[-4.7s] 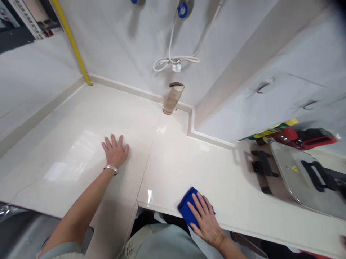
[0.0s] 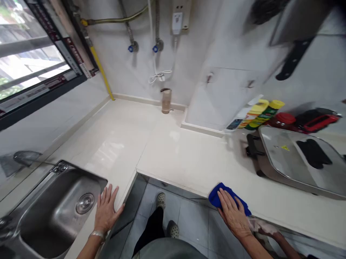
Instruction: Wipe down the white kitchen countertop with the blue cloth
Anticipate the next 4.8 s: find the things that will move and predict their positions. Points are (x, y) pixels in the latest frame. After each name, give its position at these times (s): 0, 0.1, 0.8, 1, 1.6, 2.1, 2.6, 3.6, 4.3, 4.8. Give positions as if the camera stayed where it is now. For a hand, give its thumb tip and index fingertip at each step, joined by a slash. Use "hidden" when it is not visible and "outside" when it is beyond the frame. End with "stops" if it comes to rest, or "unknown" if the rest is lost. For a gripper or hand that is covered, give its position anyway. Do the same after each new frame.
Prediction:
blue cloth: (228, 199) (220, 198) (145, 174) (148, 175) (208, 194) (248, 210) (202, 193) (206, 168) (233, 186) (238, 177)
right hand: (222, 208)/(219, 194) (213, 204)/(208, 191) (141, 177)/(137, 167) (146, 181)/(140, 171) (205, 203)/(199, 191) (239, 218)/(240, 201) (193, 198)/(195, 184) (212, 163)/(218, 156) (222, 191)/(227, 179) (223, 174)/(235, 169)

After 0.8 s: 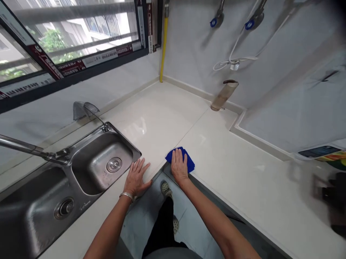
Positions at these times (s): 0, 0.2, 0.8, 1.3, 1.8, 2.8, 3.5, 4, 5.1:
blue cloth: (180, 159) (182, 162) (250, 211) (310, 256) (243, 206) (255, 182) (289, 218) (302, 212) (169, 148)
right hand: (175, 161)/(174, 150) (178, 166)/(175, 155) (240, 217)/(239, 203) (289, 257)/(300, 240) (227, 205)/(236, 193) (270, 180)/(280, 175) (268, 216)/(282, 207) (277, 199)/(298, 201) (163, 157)/(164, 146)

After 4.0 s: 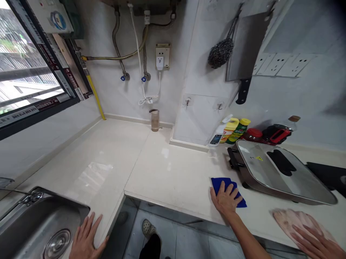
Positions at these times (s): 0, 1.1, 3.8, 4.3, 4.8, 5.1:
blue cloth: (228, 191) (120, 189) (163, 134) (162, 134) (163, 164) (166, 172)
left hand: (104, 238)/(100, 217) (102, 244)/(100, 221) (168, 134)/(166, 130) (167, 136)/(165, 131) (167, 169)/(168, 159) (166, 165)/(165, 160)
right hand: (213, 190)/(224, 183) (115, 203)/(115, 189) unknown

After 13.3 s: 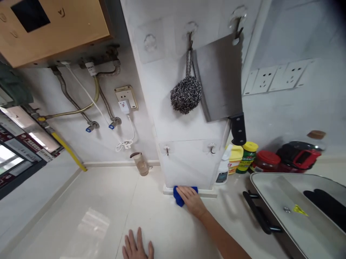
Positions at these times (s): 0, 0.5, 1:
blue cloth: (184, 194) (216, 218) (219, 241)
right hand: (185, 198)/(176, 190) (217, 215)/(225, 203) (224, 236)/(226, 227)

